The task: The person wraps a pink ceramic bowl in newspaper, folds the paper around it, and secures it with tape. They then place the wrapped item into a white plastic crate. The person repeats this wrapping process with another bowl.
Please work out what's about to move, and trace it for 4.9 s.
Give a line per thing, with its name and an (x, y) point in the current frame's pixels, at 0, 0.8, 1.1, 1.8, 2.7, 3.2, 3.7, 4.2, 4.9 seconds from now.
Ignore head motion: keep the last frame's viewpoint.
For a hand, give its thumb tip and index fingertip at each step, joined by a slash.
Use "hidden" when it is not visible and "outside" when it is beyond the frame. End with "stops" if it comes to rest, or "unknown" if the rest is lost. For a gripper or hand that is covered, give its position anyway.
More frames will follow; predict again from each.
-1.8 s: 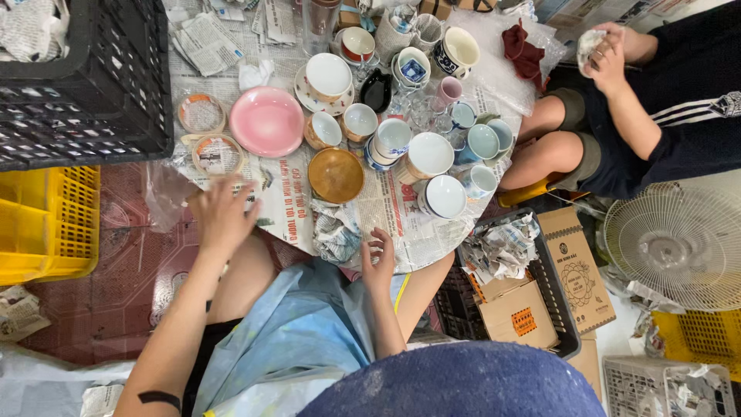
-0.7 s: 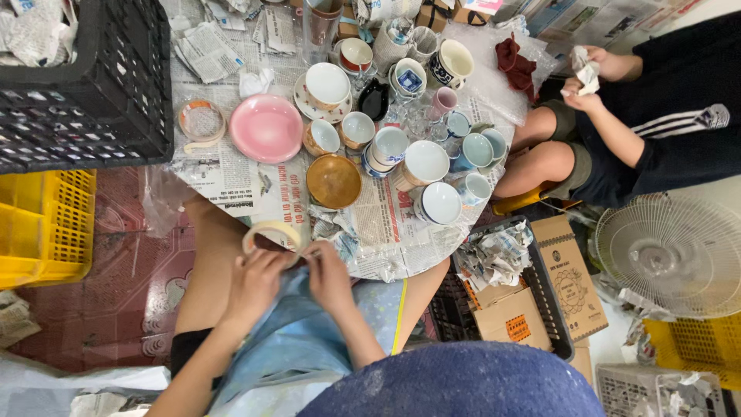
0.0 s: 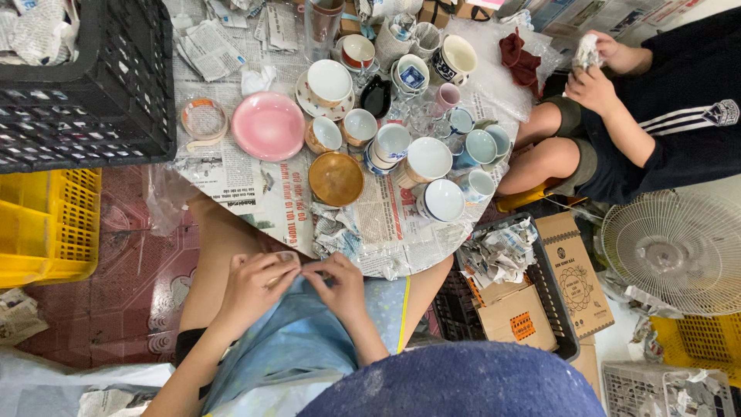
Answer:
masking tape roll: (276, 266) (201, 208) (247, 200) (258, 199) stops
left hand: (294, 277)/(294, 267) (232, 211)/(225, 193) (282, 217)/(276, 182) (320, 258)/(326, 246) (323, 258)/(328, 246) (334, 263)/(337, 242) (334, 261)/(336, 238) (339, 250)/(338, 241) (339, 249)/(336, 240)
right hand: (305, 275)/(308, 268) (363, 243)/(386, 222) (333, 271)/(355, 239) (335, 252)/(363, 221) (357, 264)/(373, 242) (382, 264)/(362, 258) (358, 259)/(369, 241) (348, 253)/(361, 249) (368, 247)/(361, 249)

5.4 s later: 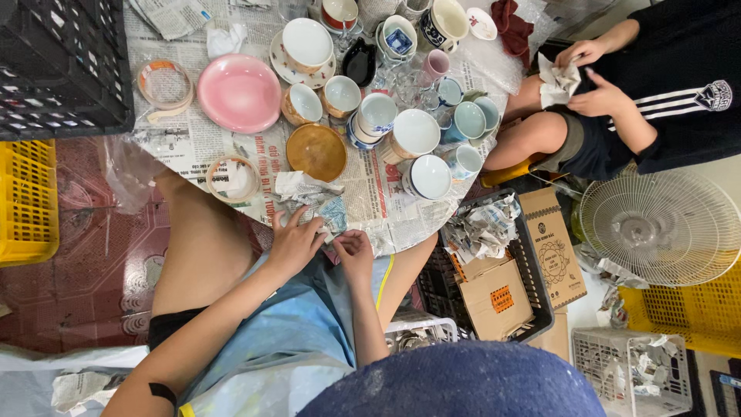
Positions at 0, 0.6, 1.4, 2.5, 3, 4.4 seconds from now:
left hand: (325, 234)/(321, 222) (319, 228)/(316, 219) (316, 229)/(313, 222) (312, 223)/(304, 222) (308, 219)/(289, 199) (295, 211)/(271, 192)
right hand: (335, 242)/(346, 233) (328, 244)/(323, 234) (324, 231)/(318, 216) (315, 222)/(325, 222) (311, 222)/(333, 216) (327, 214)/(323, 205)

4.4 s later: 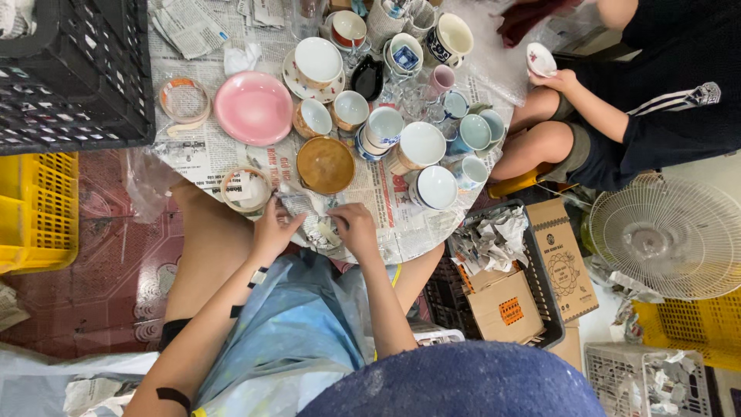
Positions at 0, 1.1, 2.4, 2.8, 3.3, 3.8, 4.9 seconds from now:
masking tape roll: (245, 189) (245, 189) (245, 189) (245, 189) (243, 187) (300, 218) (292, 253)
left hand: (303, 217)/(279, 198) (322, 248)/(323, 223) (311, 253)/(309, 220) (310, 251)/(312, 222) (266, 208)/(261, 196) (308, 247)/(308, 231) (301, 273)/(309, 241)
right hand: (334, 220)/(330, 211) (329, 239)/(325, 214) (332, 237)/(327, 221) (332, 241)/(327, 220) (330, 237)/(326, 221) (326, 227)/(328, 218) (322, 255)/(329, 255)

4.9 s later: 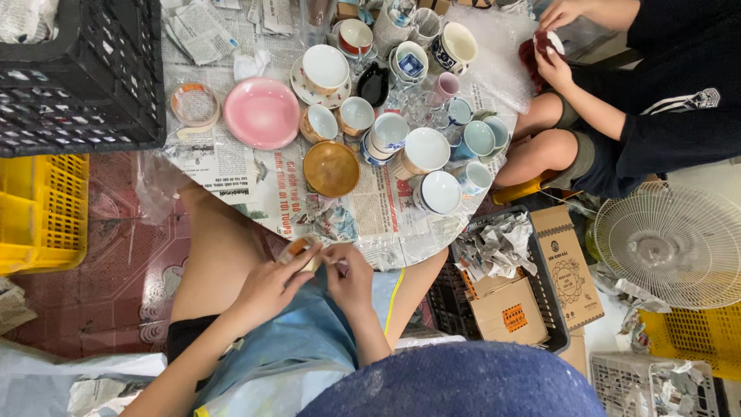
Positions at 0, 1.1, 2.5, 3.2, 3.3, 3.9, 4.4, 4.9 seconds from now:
masking tape roll: (300, 255) (289, 274) (235, 175) stops
left hand: (308, 274)/(316, 243) (304, 275)/(307, 269) (302, 228)/(304, 213) (325, 254)/(332, 243) (326, 255)/(333, 243) (325, 244)/(330, 217) (327, 241)/(328, 219) (329, 237)/(338, 221)
right hand: (329, 257)/(335, 257) (321, 263)/(344, 261) (335, 234)/(366, 206) (338, 221)/(355, 198) (338, 221)/(353, 196) (335, 226)/(354, 205) (361, 219)/(369, 217) (345, 235)/(356, 219)

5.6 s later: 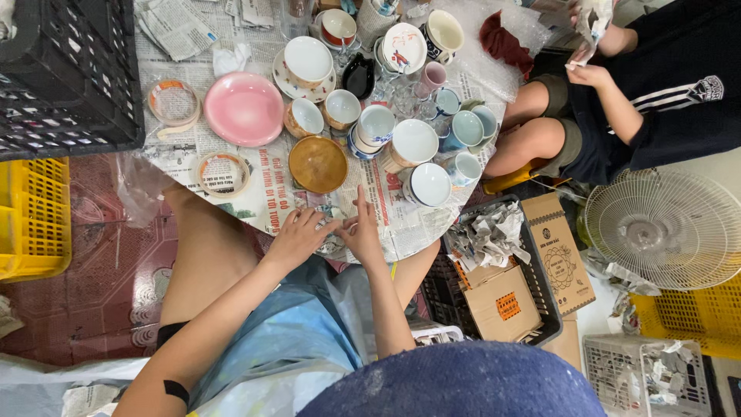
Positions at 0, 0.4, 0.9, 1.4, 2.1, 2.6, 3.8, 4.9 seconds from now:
small newspaper-wrapped bowl: (331, 231) (332, 231) (331, 231) (321, 238) (415, 76) (416, 21) hidden hidden
shallow pink ceramic bowl: (244, 109) (244, 109) (244, 109) (244, 109) (244, 109) (244, 109) (245, 107) (296, 195)
shallow brown bowl: (317, 164) (317, 164) (317, 164) (317, 164) (317, 164) (317, 164) (315, 164) (348, 151)
left hand: (321, 238)/(337, 219) (323, 239)/(333, 214) (322, 235)/(323, 203) (312, 227)/(308, 215) (330, 116)/(332, 111) (345, 71)/(341, 66) (219, 108)/(190, 104) (272, 200)/(272, 190)
right hand: (339, 232)/(362, 184) (339, 233)/(355, 223) (354, 231)/(356, 223) (340, 239)/(342, 227) (428, 90)/(441, 81) (422, 27)/(430, 23) (310, 195)/(306, 183) (348, 180)/(349, 172)

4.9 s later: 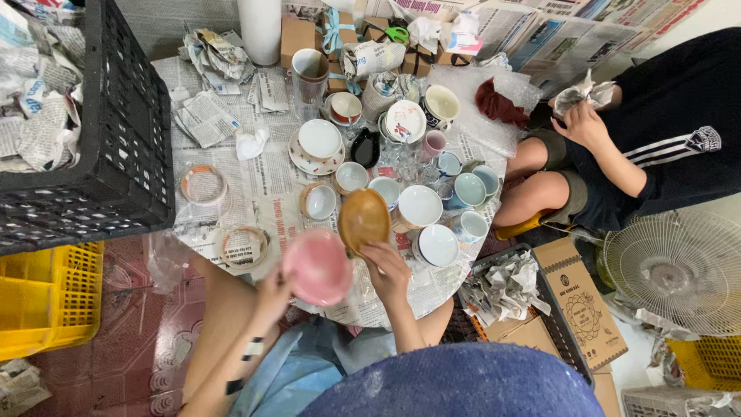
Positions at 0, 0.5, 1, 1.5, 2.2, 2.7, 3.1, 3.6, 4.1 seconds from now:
shallow pink ceramic bowl: (317, 266) (352, 273) (346, 268) (344, 272) (334, 270) stops
shallow brown bowl: (364, 222) (264, 183) (261, 172) (247, 173) stops
small tan cup with white interior: (318, 202) (318, 202) (318, 202) (317, 202) (290, 197) stops
crumpled newspaper sheet: hidden hidden hidden hidden hidden hidden outside outside (450, 368)
yellow-green paper scrap: hidden hidden hidden hidden hidden outside outside outside (499, 393)
left hand: (296, 273)/(295, 262) (325, 275)/(321, 258) (282, 258)/(282, 247) (313, 205)/(304, 196) (310, 221)/(280, 202) (448, 390)/(455, 384) (437, 396)/(437, 396) outside/(458, 406) (445, 356)/(445, 342)
right hand: (364, 255)/(364, 248) (278, 209)/(269, 199) (270, 201)/(263, 183) (319, 305)/(335, 263) (375, 319)/(389, 289) outside outside outside (510, 411)/(515, 403)

